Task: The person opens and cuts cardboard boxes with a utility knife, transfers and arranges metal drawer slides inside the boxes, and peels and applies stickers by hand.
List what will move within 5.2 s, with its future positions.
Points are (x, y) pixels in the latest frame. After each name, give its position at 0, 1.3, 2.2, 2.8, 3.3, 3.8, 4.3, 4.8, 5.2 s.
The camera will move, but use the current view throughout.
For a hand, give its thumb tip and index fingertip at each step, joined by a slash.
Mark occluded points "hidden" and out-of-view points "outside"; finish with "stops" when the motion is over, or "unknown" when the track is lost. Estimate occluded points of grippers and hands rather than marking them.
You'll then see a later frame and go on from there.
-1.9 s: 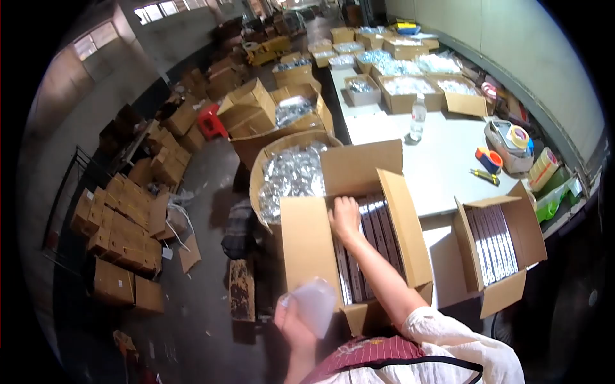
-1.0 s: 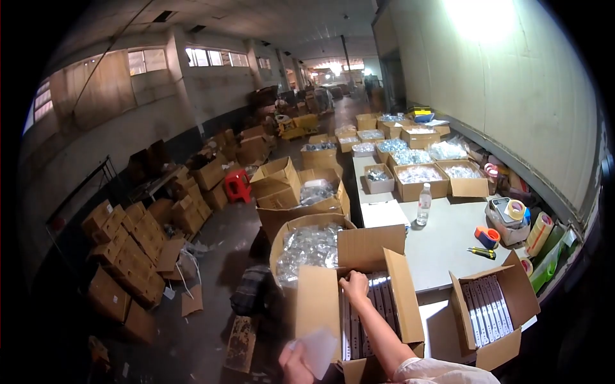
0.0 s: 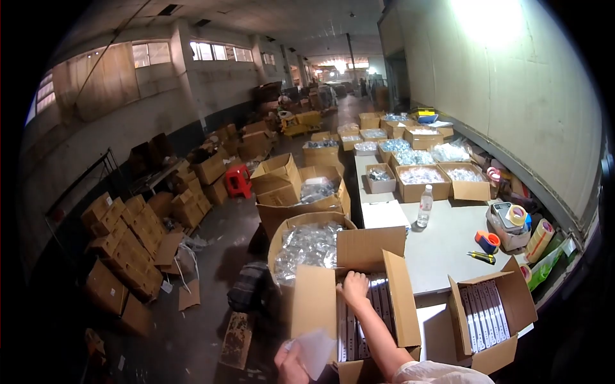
white sticker sheet: (314, 351) (316, 352) (312, 353) (310, 351) (311, 352) (313, 353) (315, 354) (395, 345) (488, 342)
white metal drawer slide: (342, 326) (344, 326) (339, 314) (355, 310) (348, 319) stops
left hand: (294, 343)/(298, 341) (293, 344)/(298, 342) (293, 343)/(298, 340) (292, 343)/(298, 338) (293, 343)/(299, 338) (292, 344)/(299, 339) (297, 343)/(302, 340) (389, 363)/(389, 355) (485, 347)/(482, 346)
right hand: (339, 284)/(350, 278) (341, 286)/(346, 279) (337, 302)/(336, 287) (351, 313)/(364, 297) (342, 323)/(349, 300) (343, 345)/(341, 319) (354, 348)/(347, 322) (437, 342)/(430, 342) (500, 336)/(497, 329)

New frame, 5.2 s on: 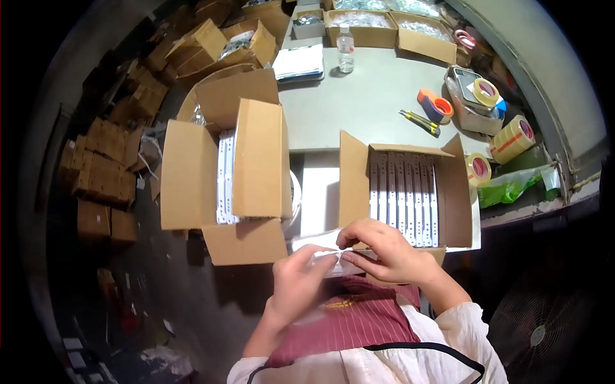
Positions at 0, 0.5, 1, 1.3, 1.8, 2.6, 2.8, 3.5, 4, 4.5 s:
white sticker sheet: (329, 255) (363, 262) (366, 248) (357, 235) (355, 216) (342, 220) (345, 222) (354, 222) (352, 218) (346, 193)
left hand: (329, 259)/(328, 255) (362, 252)/(363, 252) (350, 228)/(354, 231) (345, 216)/(348, 222) (337, 207)/(340, 211) (340, 205)/(340, 210) (339, 204)/(342, 213) (334, 204)/(338, 208) (334, 205)/(338, 206) (336, 208)/(338, 197)
right hand: (348, 257)/(345, 242) (378, 252)/(373, 239) (389, 181)/(390, 179) (378, 182)/(379, 176) (387, 185)/(385, 181) (352, 206)/(349, 196) (357, 203)/(356, 194) (406, 173)/(405, 165) (385, 176)/(391, 176) (352, 205)/(350, 194)

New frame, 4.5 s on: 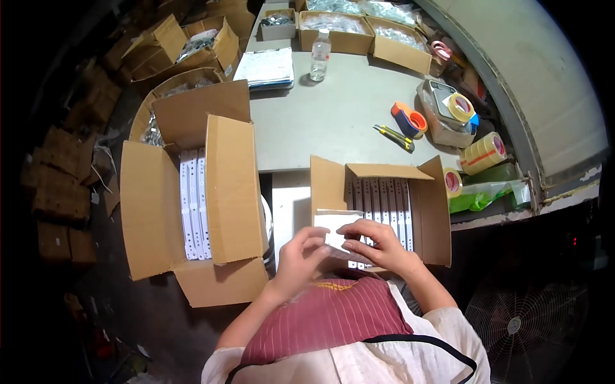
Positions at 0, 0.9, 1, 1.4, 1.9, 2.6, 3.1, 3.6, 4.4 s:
left hand: (328, 249)/(328, 235) (340, 247)/(338, 241) (340, 247)/(337, 242) (338, 246)/(335, 241) (341, 246)/(339, 241) (338, 245)/(338, 241) (339, 246)/(338, 242) (337, 244)/(336, 239) (340, 248)/(343, 244)
right hand: (347, 246)/(343, 233) (376, 207)/(379, 205) (388, 201)/(392, 200) (382, 219)/(384, 215) (350, 243)/(350, 235) (371, 220)/(371, 215) (364, 216)/(365, 211) (393, 208)/(397, 203) (351, 245)/(351, 235)

